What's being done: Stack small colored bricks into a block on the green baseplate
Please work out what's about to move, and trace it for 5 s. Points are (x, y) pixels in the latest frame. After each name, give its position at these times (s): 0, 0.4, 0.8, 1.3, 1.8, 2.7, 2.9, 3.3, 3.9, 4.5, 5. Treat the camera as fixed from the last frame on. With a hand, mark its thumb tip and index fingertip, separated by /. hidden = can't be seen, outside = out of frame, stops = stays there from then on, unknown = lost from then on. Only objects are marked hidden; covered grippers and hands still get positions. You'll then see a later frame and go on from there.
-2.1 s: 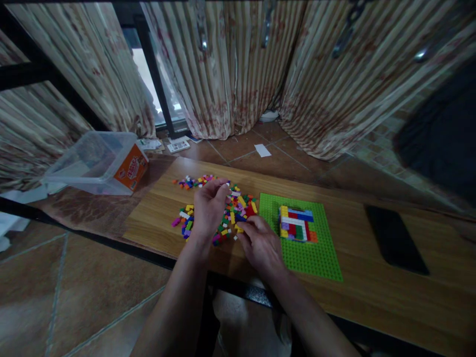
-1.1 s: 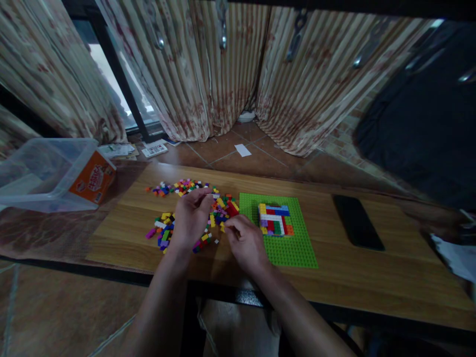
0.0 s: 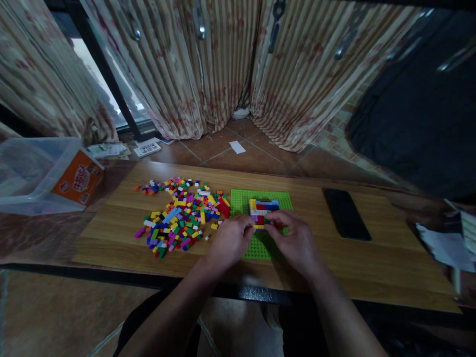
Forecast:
small blue brick: hidden hidden hidden hidden hidden (210, 214) (212, 214) (223, 215) (242, 216) (253, 219) (255, 220)
left hand: (253, 229)/(258, 231) (253, 228)/(257, 232) (254, 228)/(256, 232) (252, 231)/(253, 232) (259, 229)/(254, 228) (209, 217)/(217, 217) (211, 217)/(216, 217) (216, 218)/(218, 218) (241, 220)/(243, 221) (252, 222)/(256, 226) (253, 223)/(256, 226)
right hand: (268, 223)/(264, 220) (267, 218)/(278, 214) (264, 220)/(277, 214) stops

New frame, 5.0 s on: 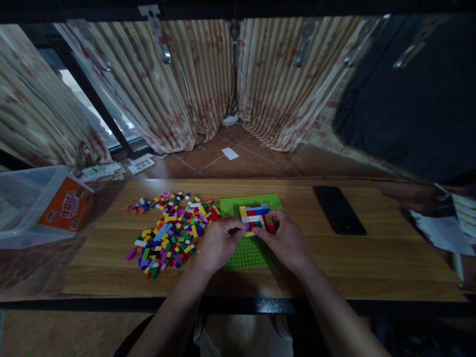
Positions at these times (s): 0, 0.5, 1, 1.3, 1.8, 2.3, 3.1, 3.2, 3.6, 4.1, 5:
green baseplate with brick block: (252, 230) (252, 230) (252, 230) (252, 230) (256, 231) (276, 240) (263, 226) (262, 226) (273, 235) (272, 237) (274, 229)
left hand: (245, 231)/(249, 234) (244, 229)/(246, 230) (246, 229)/(246, 230) (245, 228)/(245, 232) (251, 240)/(249, 224) (265, 234)/(264, 219) (249, 224)/(250, 204) (249, 228)/(248, 208) (263, 240)/(254, 212) (217, 241)/(208, 214) (194, 244)/(163, 217)
right hand: (255, 227)/(266, 220) (255, 227)/(266, 219) (255, 227)/(265, 219) (257, 225)/(265, 220) (264, 212)/(258, 205) (289, 216)/(290, 222) (288, 211)/(289, 209) (282, 212)/(283, 206) (286, 225)/(289, 231) (275, 217)/(279, 214) (174, 216)/(175, 204)

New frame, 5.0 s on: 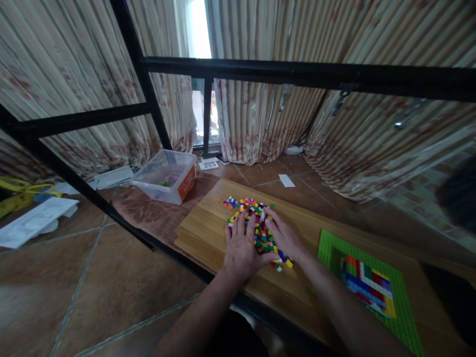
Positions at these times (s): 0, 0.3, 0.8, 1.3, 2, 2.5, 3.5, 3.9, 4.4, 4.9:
white brick: hidden hidden hidden hidden hidden hidden (313, 266) (341, 277) (316, 270) (273, 234)
small purple brick: hidden hidden hidden hidden hidden hidden (344, 287) (384, 283) (339, 272) (305, 263)
left hand: (277, 254)/(254, 218) (248, 220)/(236, 203) (242, 198)/(246, 195) (233, 200)/(236, 193) (235, 209)/(231, 199) (245, 262)/(237, 226) (328, 284)/(320, 265) (383, 290)/(373, 292) (351, 278)/(334, 284) (296, 238)/(285, 247)
right hand: (266, 221)/(262, 210) (270, 203)/(266, 198) (247, 197)/(239, 197) (247, 201)/(240, 203) (265, 233)/(258, 233) (285, 243)/(278, 239) (344, 278)/(330, 269) (380, 293)/(376, 276) (344, 281)/(344, 262) (302, 265)/(295, 259)

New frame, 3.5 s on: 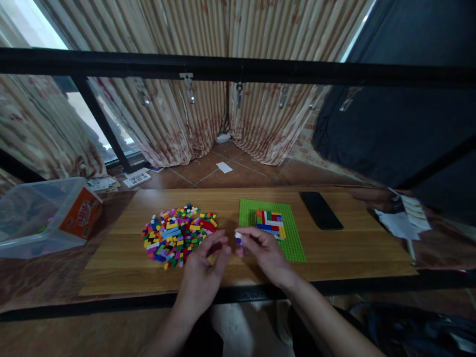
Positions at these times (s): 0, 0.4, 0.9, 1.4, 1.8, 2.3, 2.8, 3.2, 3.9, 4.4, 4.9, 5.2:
white brick: (238, 235) (264, 230) (246, 234) (202, 225) (207, 229) (247, 239) (276, 235) (266, 234) stops
small purple brick: (240, 243) (265, 224) (243, 231) (224, 238) (218, 237) hidden hidden hidden hidden hidden hidden hidden
left hand: (228, 247)/(225, 235) (265, 229)/(263, 234) (247, 232)/(240, 243) (202, 224)/(201, 235) (206, 223)/(206, 241) (246, 231)/(243, 252) (254, 232)/(255, 235) (259, 233)/(259, 231) (262, 232)/(258, 231) (260, 232)/(259, 232) (258, 238)/(257, 232) (237, 233)/(242, 233)
right hand: (238, 236)/(233, 234) (264, 232)/(262, 222) (245, 237)/(245, 223) (223, 240)/(216, 239) (227, 237)/(219, 227) (247, 241)/(242, 240) (283, 234)/(281, 234) (272, 234)/(271, 234) (270, 233)/(270, 236) (288, 219)/(286, 218) (278, 220)/(275, 219) (274, 219)/(273, 217)

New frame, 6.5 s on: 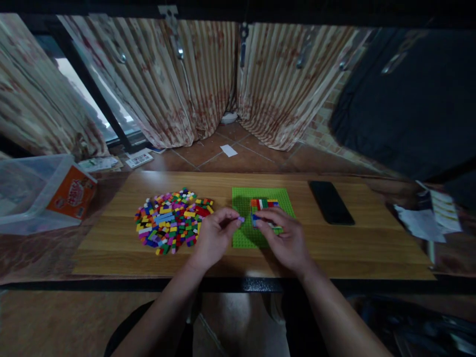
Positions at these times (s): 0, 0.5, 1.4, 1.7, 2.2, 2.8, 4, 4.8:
small lilac brick: (242, 219) (259, 221) (274, 222) (274, 223) (274, 221) (273, 231) stops
left hand: (239, 221)/(239, 221) (260, 225)/(260, 223) (253, 225)/(255, 221) (253, 225)/(256, 222) (253, 226)/(254, 223) (255, 229)/(255, 215) (258, 235)/(255, 217) (148, 218)/(151, 211)
right hand: (261, 221)/(255, 216) (264, 222)/(259, 224) (277, 222)/(275, 225) (277, 223)/(275, 225) (276, 223)/(275, 226) (280, 204)/(276, 199) (273, 210)/(274, 206) (270, 211)/(273, 209)

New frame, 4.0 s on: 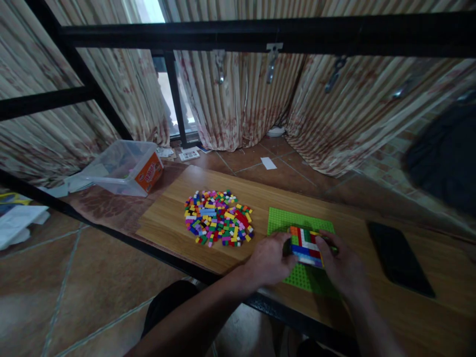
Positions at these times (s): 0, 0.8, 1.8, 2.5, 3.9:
small yellow brick: hidden hidden hidden (266, 232) (259, 221)
small pink brick: hidden hidden (219, 200) (269, 220) (255, 226)
left hand: (297, 258)/(296, 238) (197, 206)/(200, 201) (222, 202)/(221, 203) (269, 215)/(267, 226) (256, 215)/(255, 231)
right hand: (318, 238)/(317, 233) (314, 237)/(316, 236) (323, 232)/(325, 230) (270, 223)/(266, 227) (260, 219)/(257, 227)

